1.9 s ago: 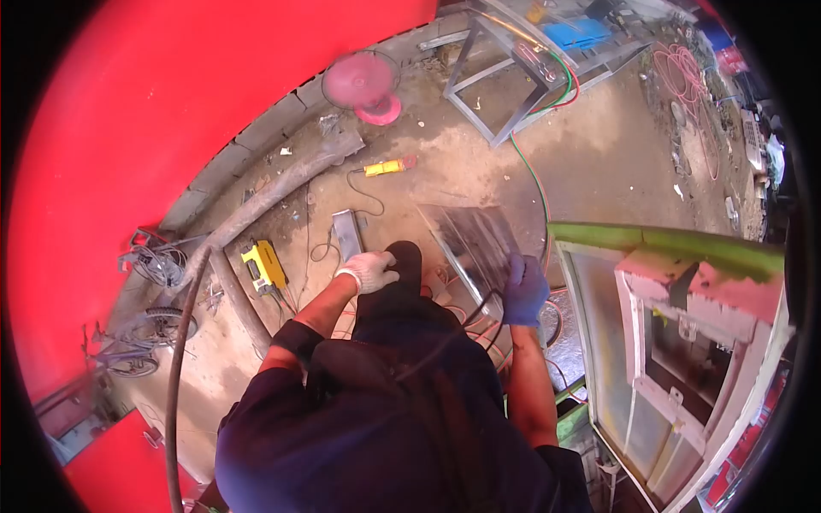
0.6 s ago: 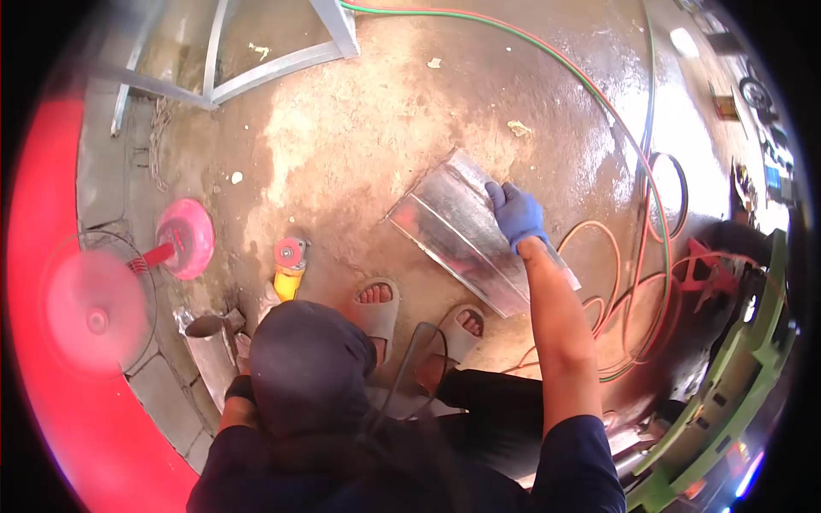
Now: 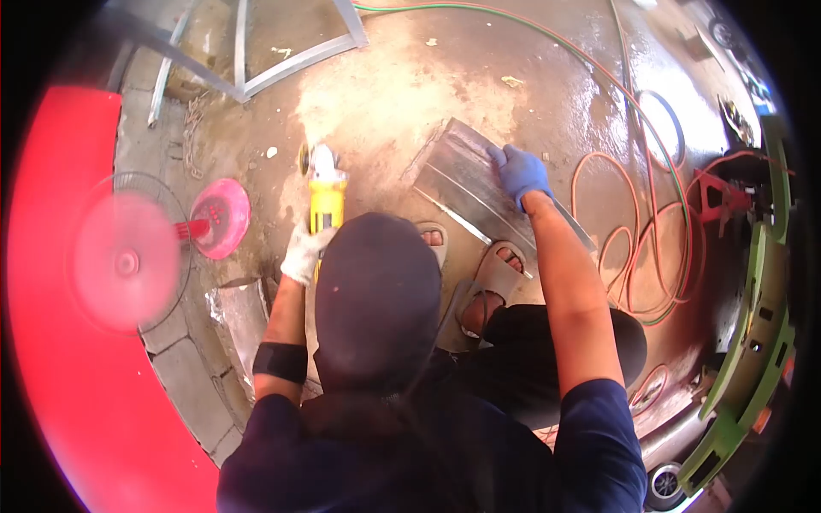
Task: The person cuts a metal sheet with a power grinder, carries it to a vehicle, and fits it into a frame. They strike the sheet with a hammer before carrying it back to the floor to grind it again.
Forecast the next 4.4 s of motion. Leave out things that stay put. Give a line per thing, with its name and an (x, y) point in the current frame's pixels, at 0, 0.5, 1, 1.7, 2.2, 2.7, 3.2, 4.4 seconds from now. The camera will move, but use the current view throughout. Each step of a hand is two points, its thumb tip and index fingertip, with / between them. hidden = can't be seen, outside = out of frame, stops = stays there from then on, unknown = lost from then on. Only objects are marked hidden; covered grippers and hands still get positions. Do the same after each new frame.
striped metal sheet: (490, 201) (503, 202) (526, 203) (523, 201) (510, 197) stops
yellow angle grinder: (326, 208) (430, 118) (427, 122) (441, 114) (395, 156) (414, 198) (426, 197) (428, 196)
left hand: (336, 225)/(324, 202) (458, 114)/(448, 107) (467, 105)/(451, 102) (477, 110)/(458, 99) (423, 162)/(401, 134) (427, 212)/(410, 180) (438, 209)/(421, 187) (438, 211)/(425, 172)
right hand: (492, 151)/(503, 159) (484, 176)/(500, 142) (480, 182)/(490, 164) (472, 187)/(488, 153) (480, 147)/(500, 129) (457, 160)/(491, 133) (459, 160)/(486, 134) (461, 158)/(484, 136)

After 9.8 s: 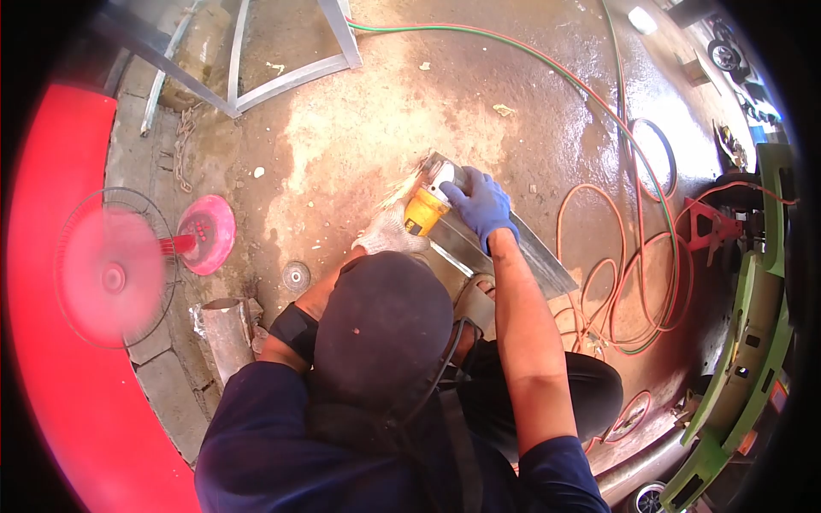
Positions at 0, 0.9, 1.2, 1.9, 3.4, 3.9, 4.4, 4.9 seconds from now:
yellow angle grinder: (421, 215) (422, 213) (422, 214) (421, 212) (408, 217) (402, 213) stops
left hand: (425, 239)/(417, 181) (427, 236)/(418, 194) (427, 235)/(422, 192) (424, 231)/(419, 191) (410, 242)/(398, 216) (404, 236)/(394, 206) stops

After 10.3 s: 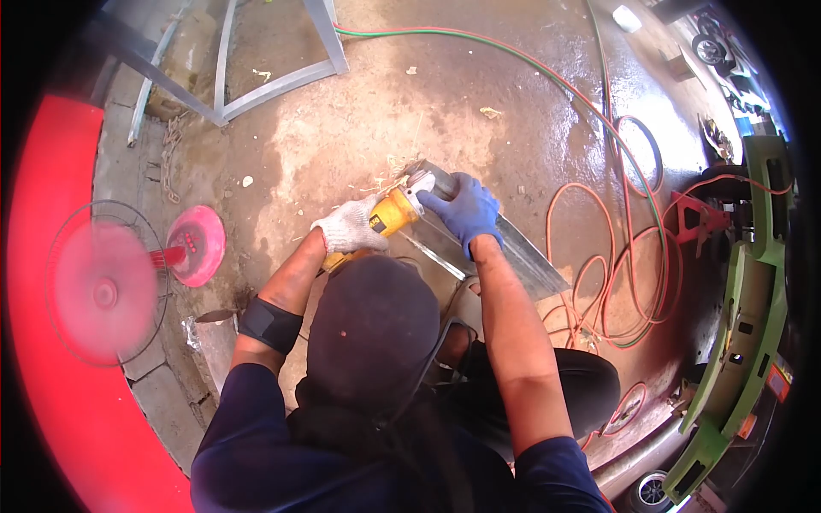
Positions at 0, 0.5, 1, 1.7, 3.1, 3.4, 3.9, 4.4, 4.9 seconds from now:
yellow angle grinder: (386, 217) (386, 217) (386, 217) (386, 220) (385, 222) (375, 211) (345, 190) (330, 197) (312, 219)
left hand: (389, 244)/(383, 211) (387, 243)/(383, 208) (387, 243)/(384, 206) (386, 245)/(380, 212) (384, 247)/(380, 214) (379, 228)/(374, 208) (356, 181)/(358, 182) (339, 211)/(316, 191) (322, 231)/(293, 209)
right hand: (420, 194)/(454, 176) (420, 194)/(454, 176) (420, 194)/(455, 176) (419, 197)/(454, 176) (418, 203)/(455, 174) (428, 201)/(465, 164) (363, 252)/(361, 230) (409, 242)/(420, 229) (495, 208)/(513, 207)

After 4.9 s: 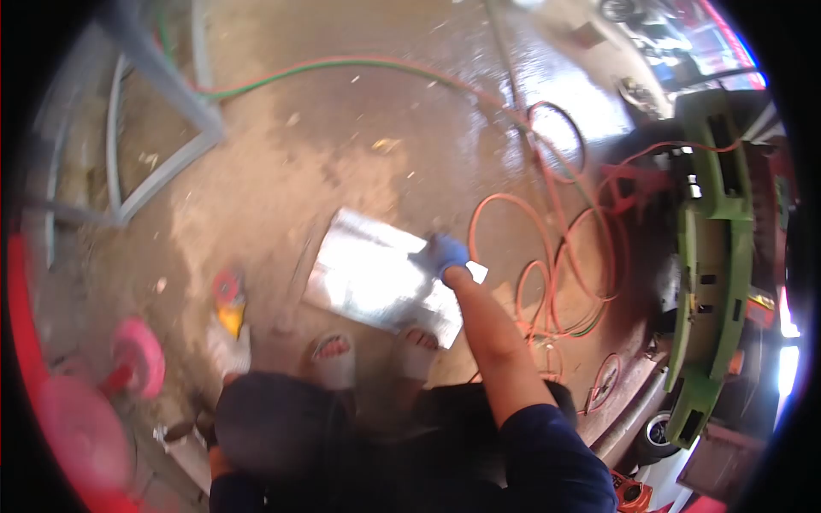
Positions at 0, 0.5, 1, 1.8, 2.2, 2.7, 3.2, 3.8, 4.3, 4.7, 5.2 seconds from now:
striped metal sheet: (389, 276) (383, 290) hidden hidden hidden hidden (773, 323) (757, 298) (749, 303) stops
yellow angle grinder: (231, 313) (231, 332) (231, 332) (231, 332) hidden hidden hidden hidden hidden hidden hidden
yellow-handled hammer: hidden (689, 297) (689, 297) (689, 297) (689, 297) (689, 297) (671, 300) (736, 286) (745, 253) stops
left hand: (244, 323)/(210, 309) (254, 365)/(220, 347) outside/(187, 495) unknown
right hand: (410, 252)/(431, 243) (449, 303)/(445, 299) unknown

